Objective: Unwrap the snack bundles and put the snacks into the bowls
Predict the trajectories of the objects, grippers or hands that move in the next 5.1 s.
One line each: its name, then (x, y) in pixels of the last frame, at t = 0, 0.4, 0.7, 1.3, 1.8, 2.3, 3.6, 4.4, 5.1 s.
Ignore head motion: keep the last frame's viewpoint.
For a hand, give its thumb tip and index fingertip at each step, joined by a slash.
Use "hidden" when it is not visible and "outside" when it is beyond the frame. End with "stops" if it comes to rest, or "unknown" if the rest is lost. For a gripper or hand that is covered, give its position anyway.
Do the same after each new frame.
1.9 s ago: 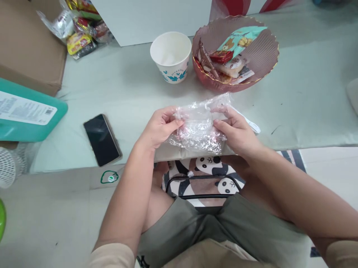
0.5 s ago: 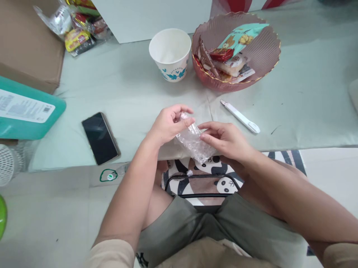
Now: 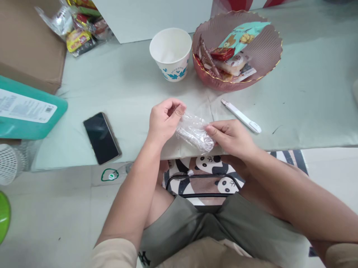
small clear plastic wrap: (195, 132) (201, 108) (205, 122) (199, 123) (183, 122) (167, 23) hidden hidden hidden
bundle of colorful snack bars: (83, 5) (83, 5) (83, 5) (83, 5) (83, 5) (83, 5) (70, 5) (77, 13) (210, 122)
large clear plastic wrap: (83, 5) (83, 5) (83, 5) (83, 5) (83, 5) (83, 5) (70, 5) (72, 14) (207, 115)
left hand: (191, 104)/(183, 111) (197, 117)/(186, 101) (199, 124)/(195, 109) (200, 126)/(200, 117) (180, 130)/(182, 109) (151, 106)/(150, 100) (116, 95)/(122, 103) (110, 95)/(118, 101) (210, 117)/(208, 111)
right hand: (202, 127)/(209, 141) (206, 122)/(210, 123) (203, 127)/(206, 122) (206, 125)/(204, 123) (186, 130)/(193, 120) (170, 28)/(163, 32) (72, 30)/outside (80, 45)/(60, 23) (215, 147)/(219, 135)

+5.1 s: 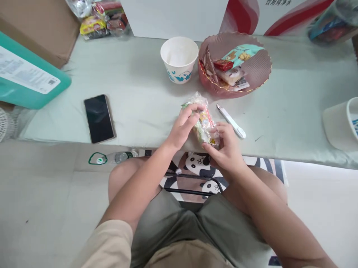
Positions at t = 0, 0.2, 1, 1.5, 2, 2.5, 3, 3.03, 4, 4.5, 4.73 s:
bundle of colorful snack bars: (203, 121) (198, 120) (189, 120) (189, 121) (189, 123) (188, 120) (184, 115) (184, 114) (189, 121) (186, 120) (186, 124)
large clear plastic wrap: (201, 115) (197, 115) (190, 118) (190, 119) (189, 120) (188, 117) (183, 112) (183, 111) (190, 119) (188, 123) (187, 132)
white utility knife: (232, 121) (232, 121) (232, 121) (207, 124) (199, 129) (197, 142) (201, 152) (202, 152) (240, 127) stops
left hand: (203, 115)/(202, 111) (206, 130)/(200, 110) (190, 124)/(186, 111) (192, 125)/(186, 113) (194, 126)/(186, 104) (191, 122)/(184, 103) (181, 114)/(172, 94) (180, 112)/(170, 93) (184, 118)/(185, 102) (175, 110)/(176, 93) (178, 110)/(178, 101)
right hand: (203, 143)/(208, 133) (196, 143)/(199, 130) (230, 125)/(235, 115) (204, 127)/(206, 131) (196, 130)/(194, 133) (195, 146)/(194, 147) (200, 158)/(200, 162) (201, 158)/(201, 161) (194, 139)/(194, 138) (200, 157)/(206, 162) (199, 135)/(206, 129)

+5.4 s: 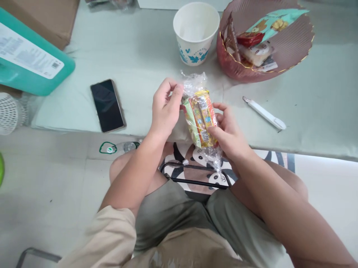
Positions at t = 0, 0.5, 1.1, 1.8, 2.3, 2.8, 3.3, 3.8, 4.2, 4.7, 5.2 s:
bundle of colorful snack bars: (200, 118) (213, 111) (204, 108) (209, 103) (191, 96) (190, 99) (210, 109) (195, 105) (196, 104) (192, 104) (195, 106)
large clear plastic wrap: (201, 121) (211, 115) (208, 116) (207, 116) (199, 106) (200, 101) (221, 111) (217, 110) (211, 110) (197, 109) (200, 110)
left hand: (183, 80)/(179, 95) (214, 109)/(203, 95) (202, 92)/(199, 93) (211, 102)/(204, 92) (200, 95)/(181, 84) (188, 89)/(181, 83) (196, 92)/(184, 84) (191, 104)/(176, 78) (169, 94)/(171, 84) (170, 104)/(162, 84) (175, 93)/(175, 97)
right hand: (203, 127)/(211, 107) (216, 115)/(225, 98) (216, 112)/(214, 102) (212, 113)/(209, 103) (208, 119)/(212, 120) (226, 110)/(227, 116) (269, 90)/(269, 98) (254, 93)/(257, 99) (255, 120)/(253, 109) (206, 118)/(205, 114) (184, 124)/(200, 100)

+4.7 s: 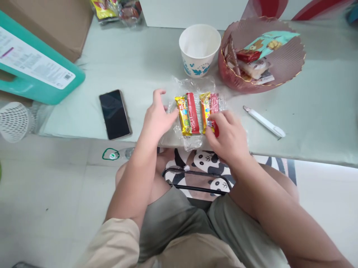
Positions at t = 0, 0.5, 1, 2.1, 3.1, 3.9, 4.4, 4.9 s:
bundle of colorful snack bars: (197, 113) (200, 115) (210, 119) (224, 120) (254, 50) (244, 61) (248, 64) (248, 64)
large clear plastic wrap: (201, 118) (204, 119) (197, 115) (183, 113) (154, 107) (159, 112) (166, 121) (216, 105)
left hand: (176, 112)/(168, 95) (182, 103)/(182, 108) (187, 102)/(190, 107) (149, 87)/(152, 100) (116, 87)/(114, 85) (131, 81)/(131, 84) (156, 87)/(158, 93) (161, 67)/(181, 86)
right hand: (210, 127)/(209, 122) (190, 132)/(204, 109) (198, 127)/(213, 103) (223, 116)/(221, 109) (248, 71)/(265, 9) (254, 77)/(250, 88) (200, 131)/(206, 100) (240, 102)/(232, 111)

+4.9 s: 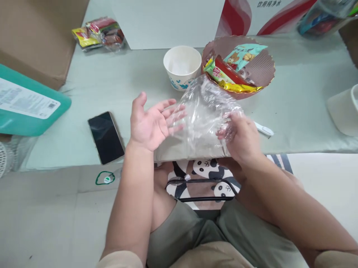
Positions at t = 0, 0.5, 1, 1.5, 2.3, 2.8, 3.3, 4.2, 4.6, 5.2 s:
large clear plastic wrap: (207, 115) (199, 122) (200, 133) (189, 124) (196, 123) (198, 121) (198, 127) (202, 126) (207, 122) (221, 147)
left hand: (150, 90)/(172, 103) (181, 109)/(184, 108) (193, 129)/(195, 126) (167, 108)/(166, 107) (149, 97)/(150, 103) (149, 94)/(142, 92) (164, 108)/(161, 109) (162, 93)/(157, 105) (176, 107)/(164, 109) (174, 107)/(193, 123)
right hand: (229, 112)/(223, 120) (229, 119)/(227, 119) (217, 131)/(215, 117) (218, 126)/(213, 132) (239, 112)/(230, 111) (248, 113)/(252, 108) (239, 124)/(239, 113) (233, 123)/(239, 124) (240, 111)/(244, 114) (235, 121)/(237, 118)

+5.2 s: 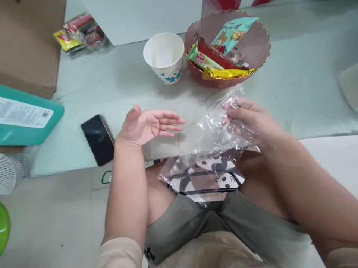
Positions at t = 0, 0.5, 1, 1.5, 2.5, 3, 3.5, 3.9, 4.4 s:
large clear plastic wrap: (210, 141) (201, 119) (198, 119) (195, 109) (193, 142) (195, 125) (200, 118) (190, 125) (188, 125)
left hand: (147, 105)/(179, 119) (184, 123)/(192, 121) (178, 116)/(187, 105) (173, 130)/(177, 119) (174, 114)/(169, 117) (188, 114)/(180, 114) (183, 117)/(180, 112) (179, 114)/(176, 109) (182, 116)/(179, 99)
right hand: (222, 113)/(225, 109) (242, 86)/(227, 91) (214, 113)/(218, 99) (215, 124)/(222, 106) (211, 126)/(211, 130) (203, 123)/(210, 124) (208, 119)/(210, 111) (206, 128)/(204, 136) (189, 142)/(194, 143)

